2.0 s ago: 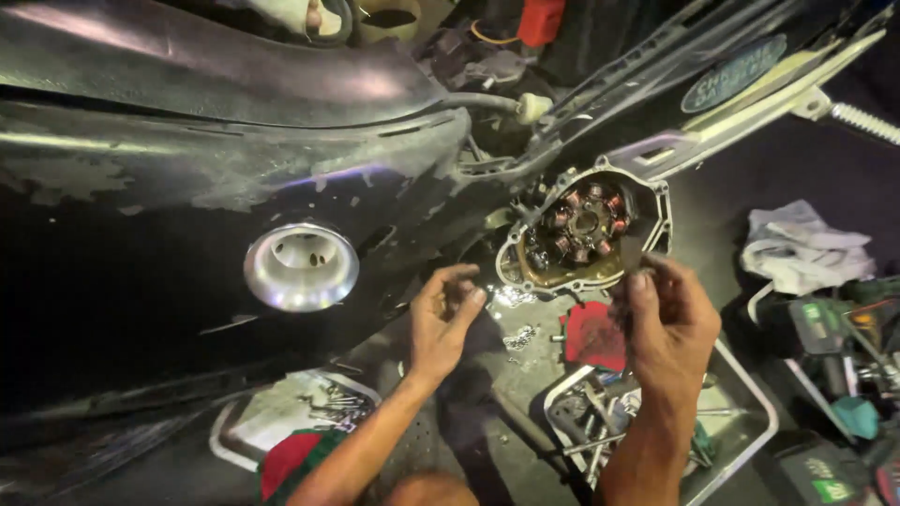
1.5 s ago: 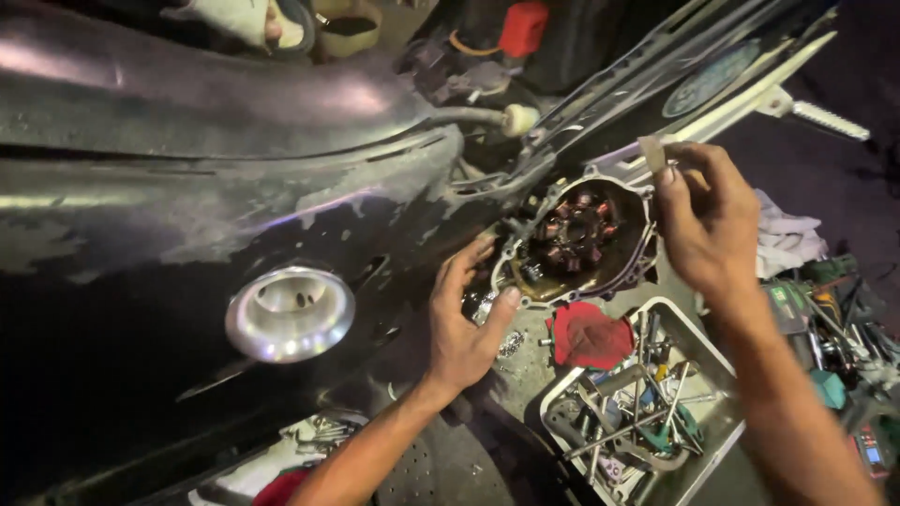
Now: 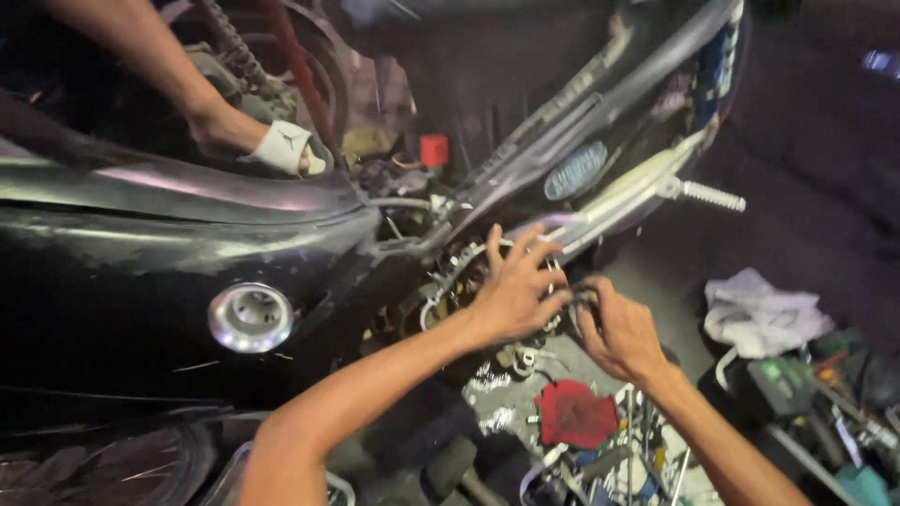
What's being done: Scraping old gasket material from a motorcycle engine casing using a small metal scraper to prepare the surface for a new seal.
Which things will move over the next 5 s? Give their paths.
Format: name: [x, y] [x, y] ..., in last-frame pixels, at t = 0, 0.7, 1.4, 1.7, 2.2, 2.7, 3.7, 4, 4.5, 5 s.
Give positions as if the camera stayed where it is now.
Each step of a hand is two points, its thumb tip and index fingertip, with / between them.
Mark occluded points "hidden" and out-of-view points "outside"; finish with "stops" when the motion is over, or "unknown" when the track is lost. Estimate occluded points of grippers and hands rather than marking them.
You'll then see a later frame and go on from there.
flat metal scraper blade: [578, 299] [573, 302] [522, 315] [577, 309] [572, 315] [567, 323] [587, 317] [587, 311] [570, 349] [557, 351]
left hand: [568, 298]/[560, 290] [555, 298]/[554, 277] [478, 293]/[496, 276] [532, 268]/[545, 259] [537, 259]/[551, 247] [536, 250]/[549, 245] [538, 253]/[539, 246] [540, 255]/[539, 246] [535, 255]/[538, 248] [531, 251]/[536, 248]
right hand: [582, 310]/[583, 288] [576, 310]/[574, 294] [527, 326]/[521, 303] [576, 317]/[575, 302] [572, 319]/[568, 301] [571, 329]/[564, 311] [590, 318]/[593, 314] [588, 310]/[589, 299] [571, 313]/[575, 299] [564, 312]/[572, 300]

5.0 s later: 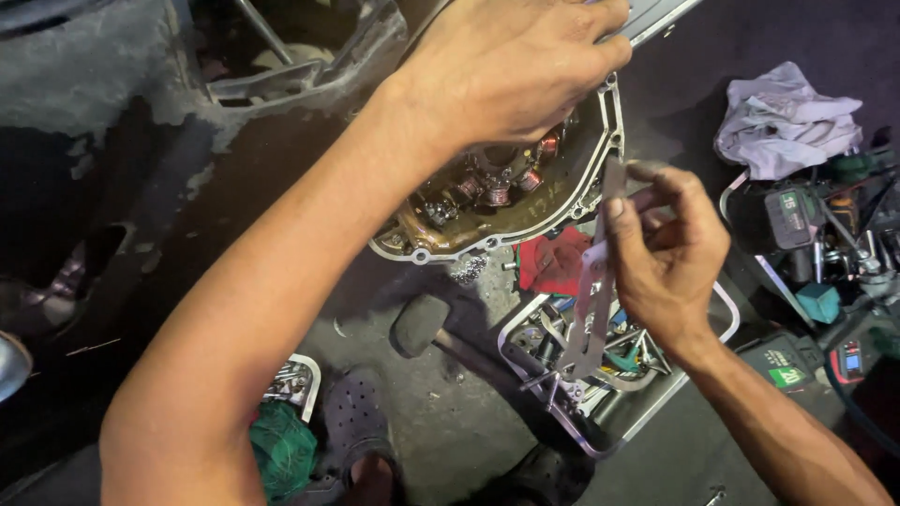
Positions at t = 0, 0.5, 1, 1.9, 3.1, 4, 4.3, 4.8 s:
flat metal scraper blade: [596, 264] [591, 269] [579, 286] [582, 280] [596, 287] [589, 277] [592, 278] [595, 265]
left hand: [568, 65]/[579, 57] [570, 68]/[582, 57] [566, 65]/[580, 55] [569, 67]/[574, 62] [586, 57]/[573, 59] [570, 66]/[579, 61] [588, 61]/[572, 63] [583, 66]/[587, 55]
right hand: [616, 196]/[633, 170] [610, 203]/[622, 175] [596, 213]/[610, 188] [598, 215]/[616, 191] [603, 221]/[618, 222] [596, 231]/[605, 217] [609, 236]/[630, 211] [602, 228]/[609, 227]

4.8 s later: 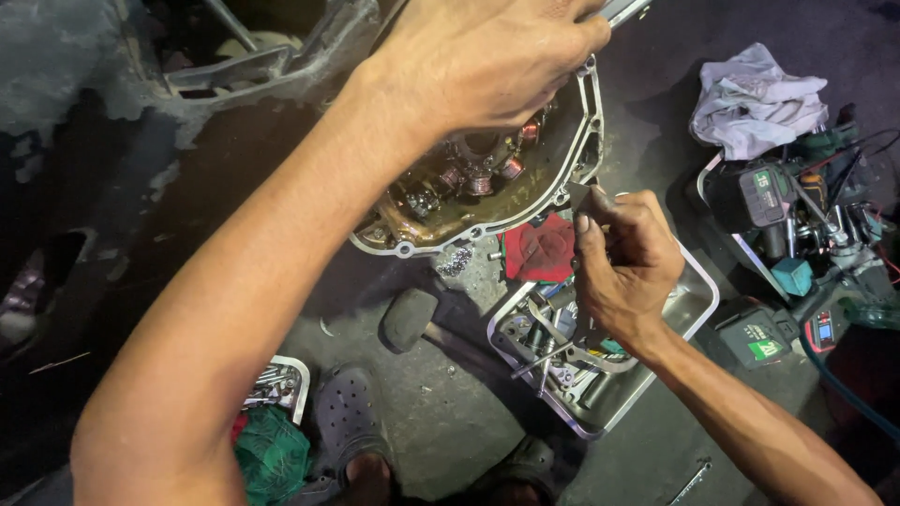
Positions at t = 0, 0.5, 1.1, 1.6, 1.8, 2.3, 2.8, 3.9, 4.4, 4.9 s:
flat metal scraper blade: [581, 253] [576, 253] [581, 254] [576, 254] [555, 270] [574, 234] [578, 236] [579, 230] [580, 229] [573, 232]
right hand: [586, 216]/[593, 215] [582, 224]/[590, 228] [589, 215]/[599, 222] [588, 219]/[595, 221] [565, 240]/[566, 238] [579, 203]/[590, 173] [583, 204]/[592, 178] [584, 202]/[593, 180] [586, 202]/[594, 188] [580, 209]/[585, 197]

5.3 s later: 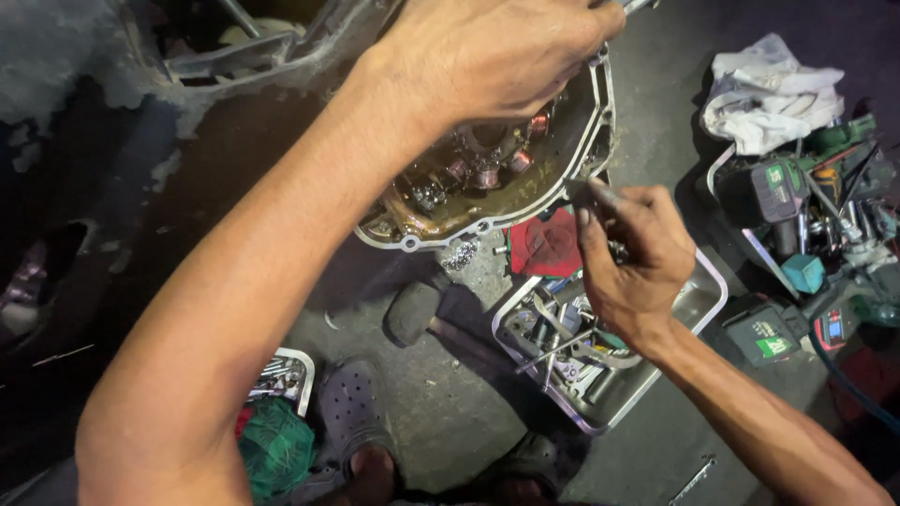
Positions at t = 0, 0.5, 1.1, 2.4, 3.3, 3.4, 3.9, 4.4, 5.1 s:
flat metal scraper blade: [581, 232] [605, 280] [616, 272] [581, 221] stops
left hand: [568, 34]/[577, 30] [569, 42]/[565, 33] [571, 71]/[589, 31] [572, 226]/[632, 72] [576, 228]/[627, 72] [575, 226]/[627, 72] [579, 223]/[631, 69] stops
right hand: [586, 208]/[596, 188] [630, 199]/[638, 171] [658, 277]/[591, 253] [586, 236]/[579, 231] [589, 238]/[584, 235] stops

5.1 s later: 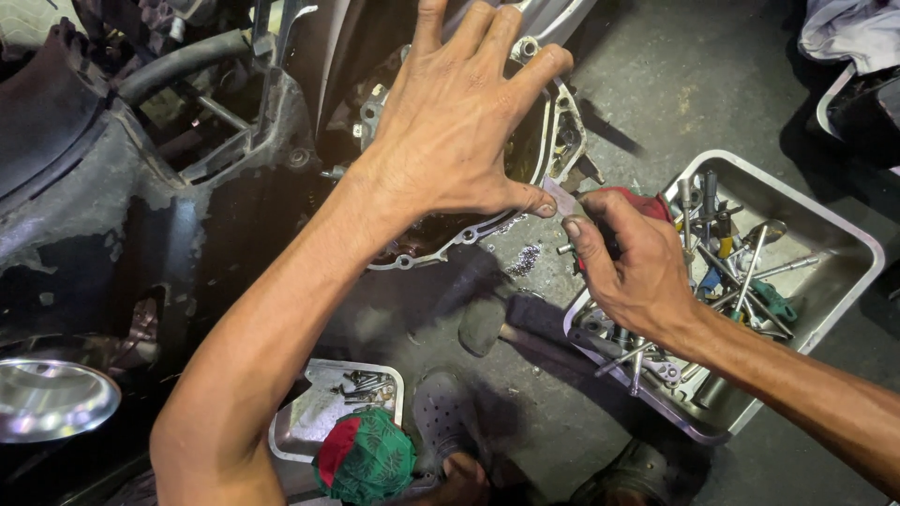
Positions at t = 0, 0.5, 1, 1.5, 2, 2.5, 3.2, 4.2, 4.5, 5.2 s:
flat metal scraper blade: [570, 208] [570, 209] [569, 208] [569, 209] [570, 208] [581, 207] [569, 173] [571, 182] [568, 187] [567, 189]
left hand: [558, 214]/[555, 61] [558, 215]/[553, 60] [563, 215]/[551, 63] [561, 216]/[550, 62] [559, 215]/[552, 61] [543, 227]/[556, 58] [520, 238]/[567, 58] stops
right hand: [575, 223]/[583, 218] [574, 226]/[580, 217] [573, 225]/[582, 219] [575, 227]/[579, 220] [575, 226]/[584, 217] [590, 220]/[591, 197] [566, 189]/[563, 158] [593, 195]/[572, 163] [591, 184]/[562, 162] [587, 182]/[562, 170]

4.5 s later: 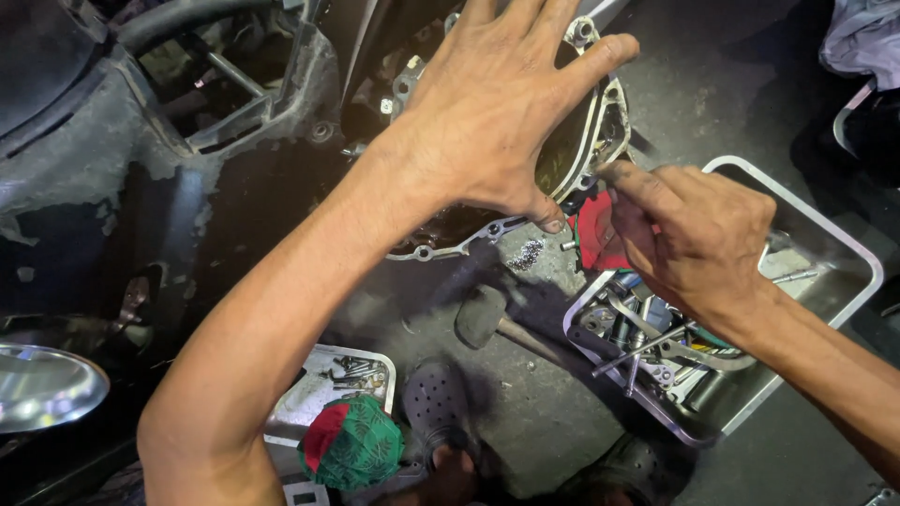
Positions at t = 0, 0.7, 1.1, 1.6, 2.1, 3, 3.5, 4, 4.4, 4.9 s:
right hand: [630, 185]/[606, 159] [627, 182]/[605, 167] [626, 184]/[605, 166] [631, 186]/[602, 168] [625, 182]/[603, 168] [626, 184]/[605, 173] [625, 188]/[605, 174] [630, 188]/[603, 174] [628, 185]/[606, 173] [627, 191]/[601, 182]

